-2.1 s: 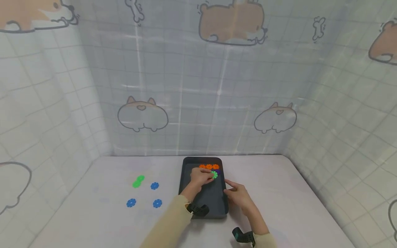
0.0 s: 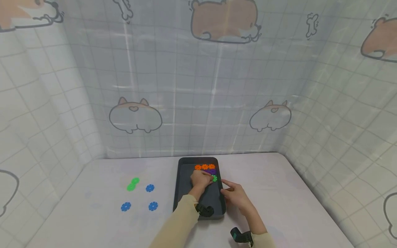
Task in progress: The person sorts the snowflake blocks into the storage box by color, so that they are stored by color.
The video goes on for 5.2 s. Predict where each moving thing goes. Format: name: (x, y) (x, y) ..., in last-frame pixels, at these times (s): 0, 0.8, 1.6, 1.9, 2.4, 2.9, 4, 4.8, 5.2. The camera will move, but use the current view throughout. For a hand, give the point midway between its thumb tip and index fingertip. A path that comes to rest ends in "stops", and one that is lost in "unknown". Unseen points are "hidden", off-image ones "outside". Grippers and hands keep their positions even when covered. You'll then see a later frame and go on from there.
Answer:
green snowflake block: (131, 187) (131, 187) (131, 187) (131, 187) (131, 187) (131, 187) (132, 184) (138, 184) (151, 180)
left hand: (207, 179) (207, 179) (205, 171) (191, 162) (152, 167) (128, 181) (123, 189) (129, 186) (143, 180)

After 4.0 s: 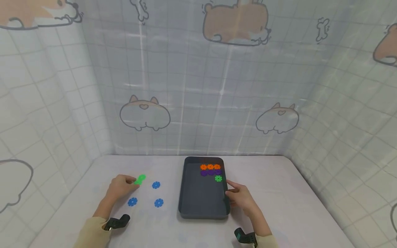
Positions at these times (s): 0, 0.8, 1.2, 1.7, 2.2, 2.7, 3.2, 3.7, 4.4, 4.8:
green snowflake block: (138, 181) (144, 182) (157, 178) (176, 174) (190, 173) (201, 172) (208, 173) (211, 174) (211, 176) (211, 177)
left hand: (129, 186) (136, 183) (149, 178) (168, 174) (183, 173) (193, 171) (201, 172) (204, 173) (205, 175) (204, 177)

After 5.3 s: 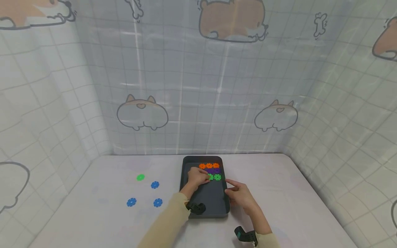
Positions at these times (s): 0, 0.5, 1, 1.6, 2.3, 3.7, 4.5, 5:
green snowflake block: (141, 177) (141, 177) (141, 177) (141, 177) (141, 177) (141, 177) (156, 175) (175, 177)
left hand: (204, 177) (204, 178) (203, 178) (194, 167) (150, 168) (134, 179) (148, 175) (167, 175)

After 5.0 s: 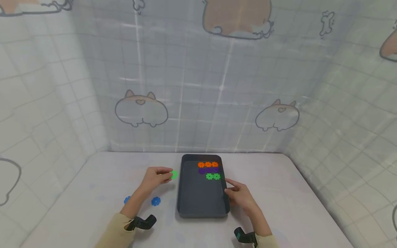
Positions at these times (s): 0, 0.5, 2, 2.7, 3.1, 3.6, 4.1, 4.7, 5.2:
green snowflake block: (174, 175) (190, 174) (203, 173) (203, 176) stops
left hand: (166, 174) (183, 172) (197, 173) (196, 176) stops

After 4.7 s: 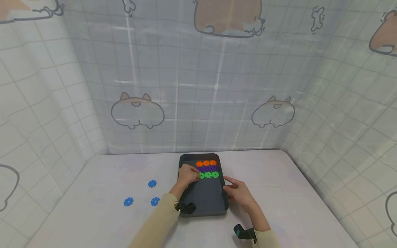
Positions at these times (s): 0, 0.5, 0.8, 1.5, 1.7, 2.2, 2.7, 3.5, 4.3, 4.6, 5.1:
blue snowflake block: (128, 202) (128, 202) (128, 202) (128, 202) (128, 202) (128, 202) (128, 202) (128, 201) (161, 187) (175, 184) (194, 180)
left hand: (194, 176) (193, 177) (193, 178) (189, 168) (175, 169) (141, 185) (121, 201) (121, 205) (154, 188) (168, 185) (188, 179)

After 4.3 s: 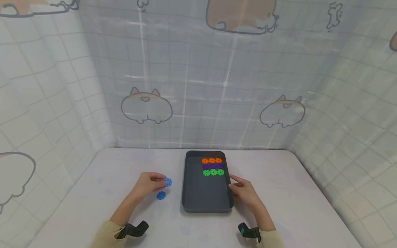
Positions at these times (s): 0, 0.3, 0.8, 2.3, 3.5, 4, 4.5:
blue snowflake block: (167, 182) (181, 180) (200, 176) (223, 177) stops
left hand: (160, 182) (174, 180) (194, 175) (217, 177) (217, 177) (216, 178) (211, 167)

